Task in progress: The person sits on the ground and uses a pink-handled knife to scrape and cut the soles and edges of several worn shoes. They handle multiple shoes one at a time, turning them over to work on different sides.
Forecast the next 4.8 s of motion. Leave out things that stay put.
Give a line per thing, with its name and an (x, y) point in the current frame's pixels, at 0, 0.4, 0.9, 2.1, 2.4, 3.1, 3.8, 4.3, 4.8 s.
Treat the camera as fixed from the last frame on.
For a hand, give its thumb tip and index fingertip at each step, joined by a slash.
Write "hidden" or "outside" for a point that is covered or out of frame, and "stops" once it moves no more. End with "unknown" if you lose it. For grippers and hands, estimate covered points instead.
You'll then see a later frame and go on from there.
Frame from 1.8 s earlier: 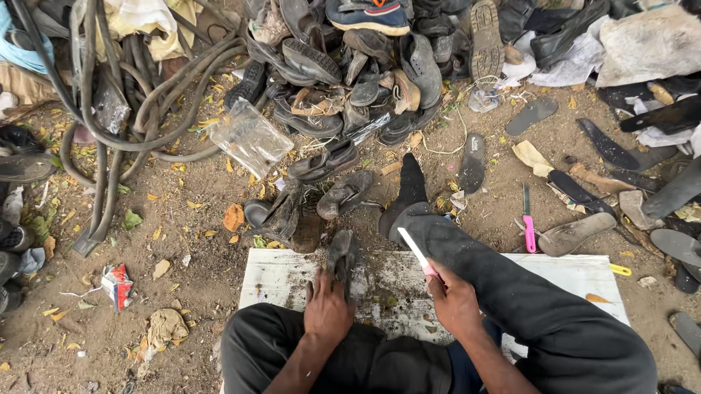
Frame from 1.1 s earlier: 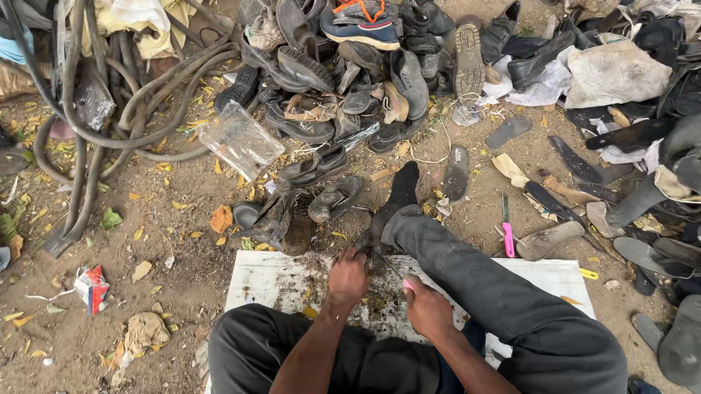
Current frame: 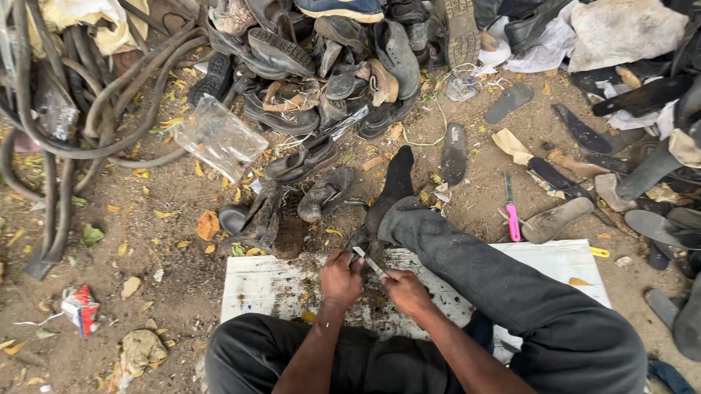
pink-handled knife: (371, 265) (375, 277) (371, 287) (369, 301) (381, 311) (395, 336) (410, 297) (410, 307) (405, 299)
worn black leather shoe: (364, 246) (366, 248) (365, 247) (373, 257) (378, 262) (404, 282) (397, 277) (399, 271) (406, 271)
left hand: (361, 258)/(357, 254) (361, 257)/(356, 252) (358, 257)/(354, 251) (356, 252)/(351, 259) (358, 253)/(355, 260) (382, 273)/(383, 278) (404, 297)/(408, 280) (411, 287)/(406, 271) (414, 277)/(405, 265)
right hand: (386, 282)/(383, 282) (382, 289)/(379, 290) (376, 301)/(373, 296) (375, 316)/(373, 309) (382, 322)/(380, 318) (391, 331)/(384, 332) (413, 302)/(411, 302) (408, 317)/(406, 323) (400, 305)/(396, 305)

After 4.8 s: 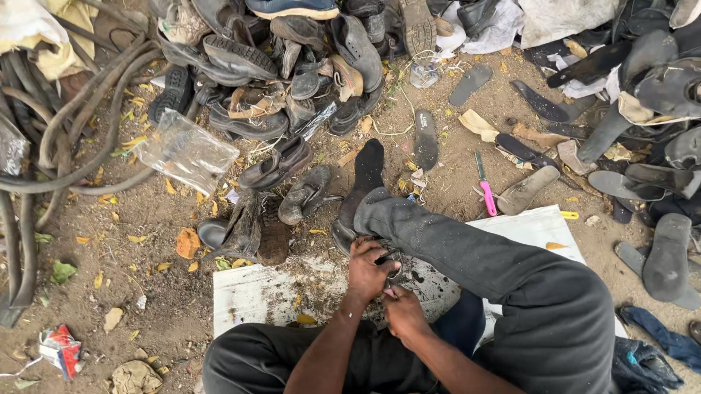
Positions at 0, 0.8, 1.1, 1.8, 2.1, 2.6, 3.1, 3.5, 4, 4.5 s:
pink-handled knife: (388, 288) (362, 261) (360, 270) (349, 277) (352, 282) (356, 297) (369, 275) stops
worn black leather shoe: (386, 260) (317, 274) (323, 273) (326, 273) (330, 273) (334, 269) (339, 256) stops
left hand: (394, 265)/(385, 254) (352, 244)/(339, 254) (348, 244)/(338, 252) (334, 245)/(332, 244) (329, 245)/(327, 241) (325, 236)/(325, 242) (345, 271)/(330, 266) (353, 285)/(339, 275) (353, 279)/(344, 270) (355, 269)/(346, 270)
right hand: (384, 294)/(380, 295) (370, 274)/(370, 272) (368, 284)/(369, 282) (361, 296)/(362, 282) (363, 302)/(363, 289) (362, 302)/(358, 293) (371, 288)/(370, 279) (371, 284)/(374, 282) (371, 281)/(370, 279) (373, 288)/(371, 286)

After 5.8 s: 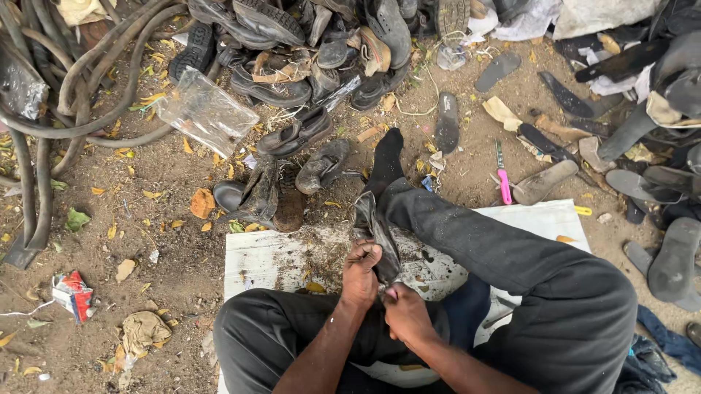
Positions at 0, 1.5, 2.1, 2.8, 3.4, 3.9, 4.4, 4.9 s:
pink-handled knife: (389, 292) (384, 274) (422, 265) (404, 267) (396, 269) (388, 257) (406, 246) (401, 268)
worn black leather shoe: (376, 239) (350, 281) (322, 277) (374, 239) (338, 154) hidden hidden hidden
dark brown shoe sole: hidden (384, 252) (384, 252) (384, 252) (375, 249) (367, 247) outside hidden
left hand: (378, 252)/(374, 251) (363, 290)/(358, 300) (358, 288)/(348, 285) (375, 273)/(363, 251) (426, 182)/(421, 182) (358, 244)/(344, 247) (115, 267)/(130, 247) (330, 186)/(320, 169)
right hand: (384, 308)/(386, 314) (403, 291)/(383, 271) (436, 286)/(429, 272) (412, 277)/(402, 260) (407, 279)/(400, 267) (402, 276)/(400, 276) (421, 273)/(417, 256) (413, 281)/(409, 265)

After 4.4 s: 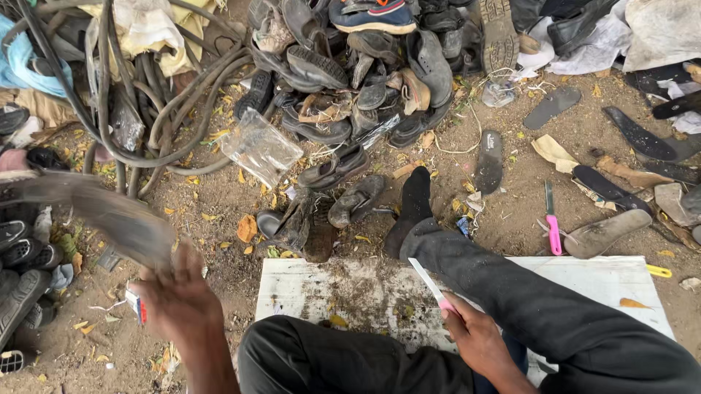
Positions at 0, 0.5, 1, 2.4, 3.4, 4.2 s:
pink-handled knife: (433, 287) (428, 308) (420, 292) (399, 285) (391, 326) (404, 338)
dusty grey-black strap shoe: (357, 200) (366, 200) (374, 262) (384, 265) (377, 272) (385, 258)
left hand: (172, 273)/(185, 257) (365, 217)/(358, 200) (375, 290)/(374, 262) (379, 268)/(377, 265) (378, 269)/(376, 267) (394, 273)/(390, 279)
right hand: (446, 319)/(444, 299) (439, 325)/(437, 308) (431, 321)/(429, 305) (402, 298)/(403, 301) (394, 323)/(394, 319) (404, 345)/(406, 339)

